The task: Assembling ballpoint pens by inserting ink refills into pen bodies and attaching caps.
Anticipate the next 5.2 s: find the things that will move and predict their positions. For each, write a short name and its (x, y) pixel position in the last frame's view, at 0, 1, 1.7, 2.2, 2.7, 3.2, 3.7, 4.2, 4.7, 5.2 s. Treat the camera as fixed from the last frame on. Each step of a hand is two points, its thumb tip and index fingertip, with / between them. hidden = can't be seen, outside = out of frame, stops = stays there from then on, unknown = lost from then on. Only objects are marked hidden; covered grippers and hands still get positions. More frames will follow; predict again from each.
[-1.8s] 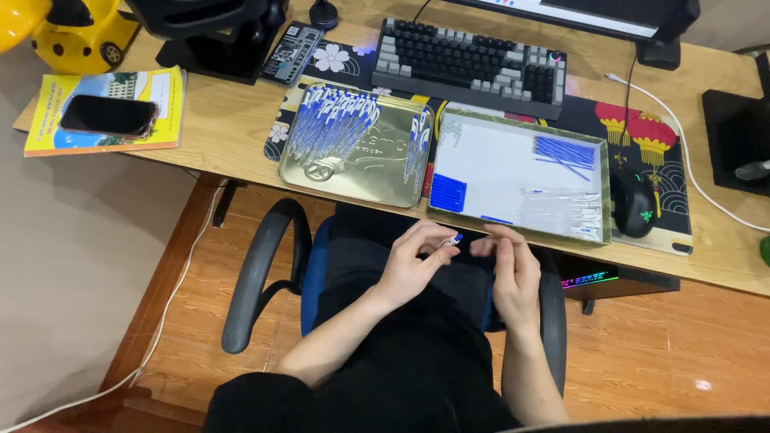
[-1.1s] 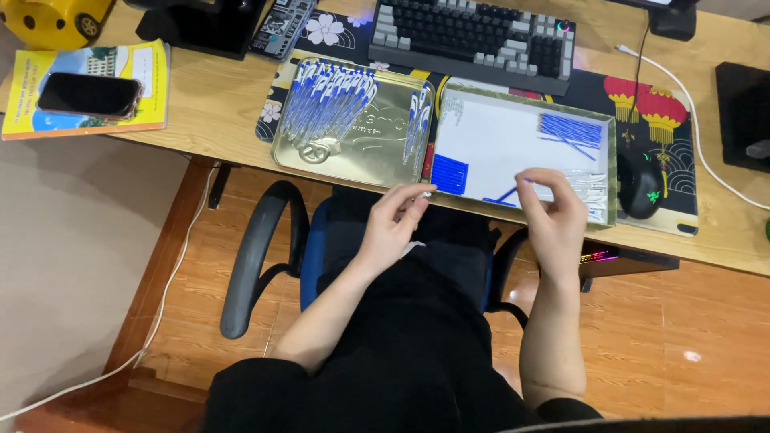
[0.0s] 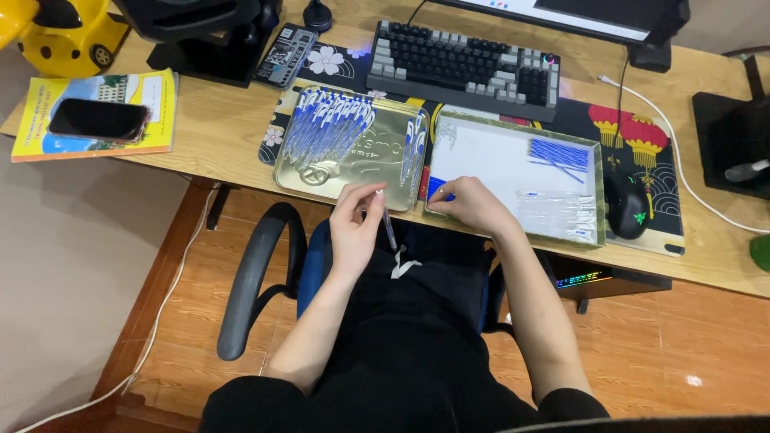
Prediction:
clear ballpoint pen barrel: (387, 224) (496, 151) (502, 124) (466, 114) (490, 152) (535, 163) (573, 173) (560, 195) hidden hidden
blue ink refill: hidden (445, 205) (430, 181) (404, 183) (467, 153) (549, 159) hidden hidden hidden hidden
clear ballpoint pen barrel: hidden hidden hidden hidden (413, 145) (413, 145) (413, 145) (413, 145) (394, 142) (453, 245)
left hand: (381, 194)/(384, 182) (433, 224)/(435, 214) (416, 209)/(418, 201) (398, 198)/(399, 189) (438, 208)/(439, 192) (421, 203)/(424, 192) (407, 192)/(411, 179) (412, 152)/(402, 141) (387, 159)/(384, 144) (438, 252)/(457, 234)
right hand: (429, 209)/(428, 206) (477, 160)/(476, 153) (472, 136)/(472, 143) (450, 123)/(458, 143) (469, 169)/(466, 163) (562, 166)/(568, 165) (585, 190)/(583, 182) (581, 231)/(578, 220) (515, 222)/(507, 214) (454, 242)/(450, 239)

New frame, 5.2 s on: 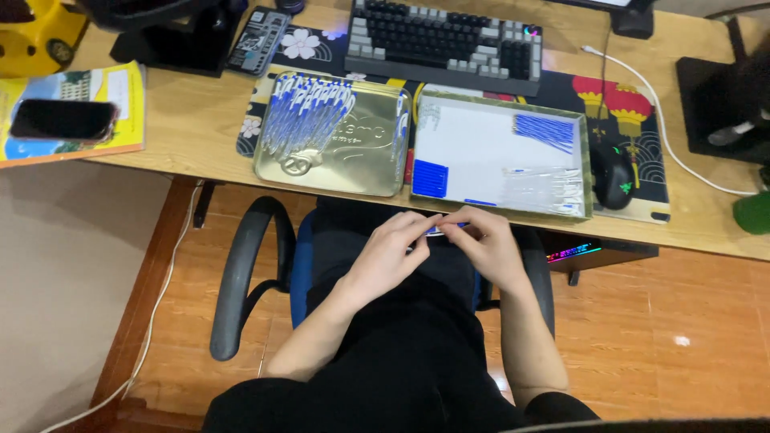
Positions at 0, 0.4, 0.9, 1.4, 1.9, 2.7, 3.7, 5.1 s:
clear ballpoint pen barrel: (440, 227) (442, 222) (449, 205) (433, 199) (435, 215) (373, 183) (465, 176) (453, 120)
blue pen plunger: (463, 224) (445, 196) (406, 181) (406, 189) (455, 210) (428, 178) hidden hidden
left hand: (425, 236)/(444, 216) (442, 217)/(450, 204) (430, 198)/(420, 174) (430, 201)/(421, 181) (450, 219)/(448, 201) (375, 189)/(377, 169) (423, 199)/(425, 186) (397, 193)/(399, 185)
right hand: (441, 225)/(437, 221) (496, 205)/(474, 188) (466, 213)/(455, 206) (454, 218)/(440, 209) (450, 214)/(451, 196) (427, 180)/(425, 175) (460, 179)/(455, 172) (432, 125)/(443, 138)

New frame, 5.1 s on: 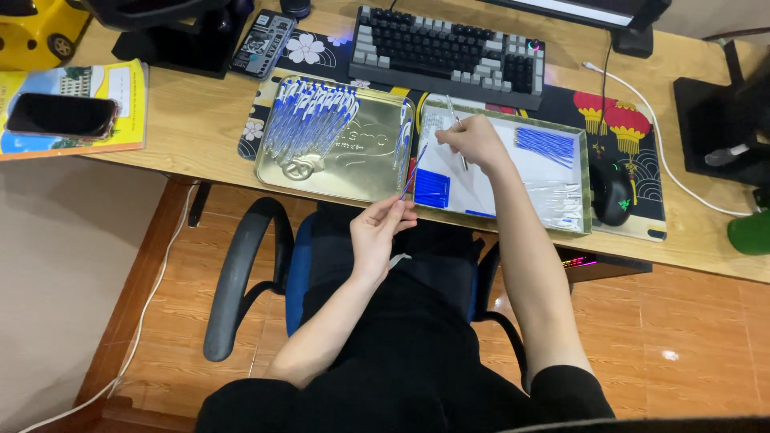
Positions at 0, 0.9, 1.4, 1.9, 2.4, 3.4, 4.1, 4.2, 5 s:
clear ballpoint pen barrel: (457, 132) (508, 131) (549, 159) (551, 186) hidden hidden hidden hidden hidden
blue ink refill: (414, 172) (503, 134) (545, 147) hidden hidden hidden hidden hidden hidden
clear ballpoint pen barrel: hidden hidden hidden hidden hidden (454, 241) (453, 230) (453, 220) (453, 215)
blue pen plunger: hidden hidden hidden hidden hidden (481, 232) (420, 205) (418, 201) (426, 207)
left hand: (401, 203)/(403, 195) (409, 204)/(419, 198) (408, 204)/(420, 203) (375, 163)/(384, 160) (347, 141)/(343, 131) (434, 247)/(447, 242) (430, 216)/(434, 205) (430, 212)/(433, 201) (442, 215)/(442, 200)
right hand: (436, 136)/(447, 149) (522, 145)/(522, 142) (557, 166)/(556, 163) (567, 217)/(568, 210) (546, 213)/(537, 210) (469, 238)/(466, 223) (497, 232)/(483, 230) (482, 239)/(476, 236) (470, 228)/(464, 225)

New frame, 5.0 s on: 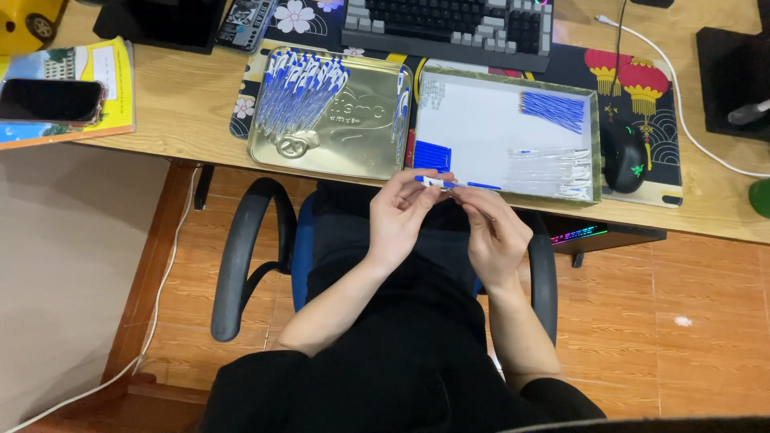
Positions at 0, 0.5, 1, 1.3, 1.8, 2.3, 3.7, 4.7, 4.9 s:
clear ballpoint pen barrel: (448, 185) (456, 189) (441, 188) (434, 185) (440, 186) (408, 180) (405, 209) (477, 164) (468, 160)
blue pen plunger: (419, 178) (428, 184) (401, 171) (395, 171) (399, 175) (411, 174) (429, 160) hidden hidden
left hand: (436, 186)/(436, 170) (446, 191)/(445, 177) (426, 176)/(416, 177) (422, 171)/(416, 161) (430, 173)/(429, 168) (423, 177)/(426, 166) (413, 192)/(423, 202) (443, 201)/(450, 188) (441, 200)/(449, 189)
right hand: (465, 198)/(458, 194) (478, 198)/(474, 194) (481, 199)/(487, 194) (451, 203)/(459, 207) (448, 207)/(452, 208) (470, 201)/(465, 198) (423, 163)/(421, 159) (469, 180)/(463, 166) (452, 172)/(454, 159)

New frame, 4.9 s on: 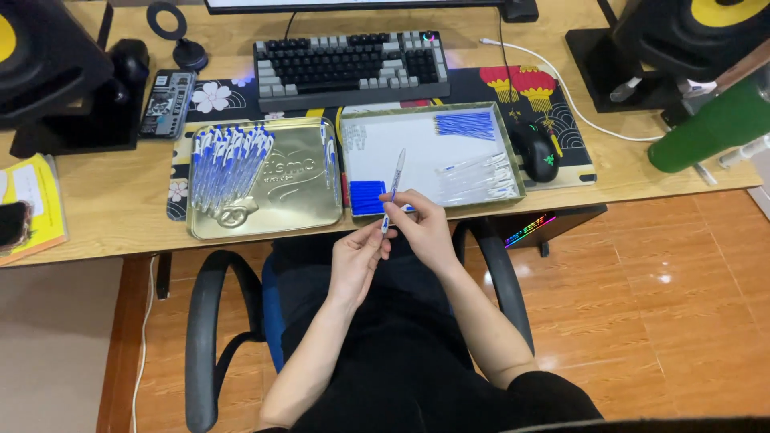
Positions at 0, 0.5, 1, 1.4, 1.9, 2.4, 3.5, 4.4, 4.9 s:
clear ballpoint pen barrel: (393, 190) (446, 114) (380, 127) (370, 127) (371, 131) (466, 160) hidden hidden hidden
blue ink refill: hidden (377, 202) (365, 199) (352, 195) (353, 195) (354, 206) (451, 131) (456, 130) hidden
left hand: (381, 231)/(387, 219) (367, 231)/(368, 219) (358, 228)/(362, 218) (351, 226)/(354, 215) (352, 226)/(356, 215) (356, 226)/(359, 217) (342, 224)/(350, 214) (263, 163)/(260, 159) (353, 243)/(367, 223)
right hand: (380, 206)/(378, 194) (427, 124)/(416, 118) (375, 141)/(376, 145) (370, 141)/(373, 151) (369, 140)/(371, 148) (468, 157)/(467, 152) (449, 135)/(447, 130) (479, 112)/(473, 111) (415, 225)/(403, 207)

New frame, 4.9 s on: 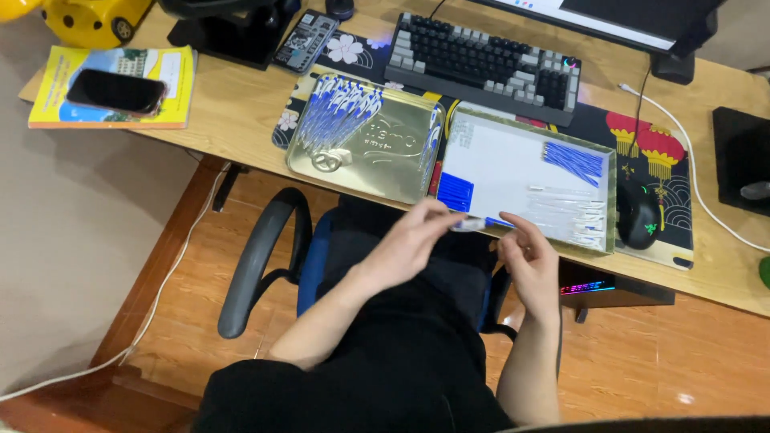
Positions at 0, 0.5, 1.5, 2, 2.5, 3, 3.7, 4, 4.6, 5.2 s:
clear ballpoint pen barrel: (467, 224) (471, 240) (460, 229) (451, 227) (455, 246) (451, 241) (414, 238) (409, 237) (471, 182) (562, 188)
blue pen plunger: hidden (484, 233) (441, 213) (437, 215) (469, 243) (498, 208) (462, 180) hidden hidden hidden
left hand: (443, 228)/(467, 215) (460, 245)/(475, 229) (457, 232)/(458, 207) (454, 233)/(455, 213) (463, 243)/(469, 251) (454, 235)/(469, 235) (425, 208)/(438, 207) (408, 196)/(415, 195) (447, 228)/(450, 216) (461, 245)/(466, 236)
right hand: (506, 236)/(501, 214) (477, 245)/(479, 233) (489, 242)/(476, 233) (471, 243)/(460, 238) (465, 246)/(460, 234) (504, 192)/(504, 191) (460, 172)/(459, 161) (460, 183)/(453, 178) (456, 201)/(455, 189) (533, 196)/(531, 185)

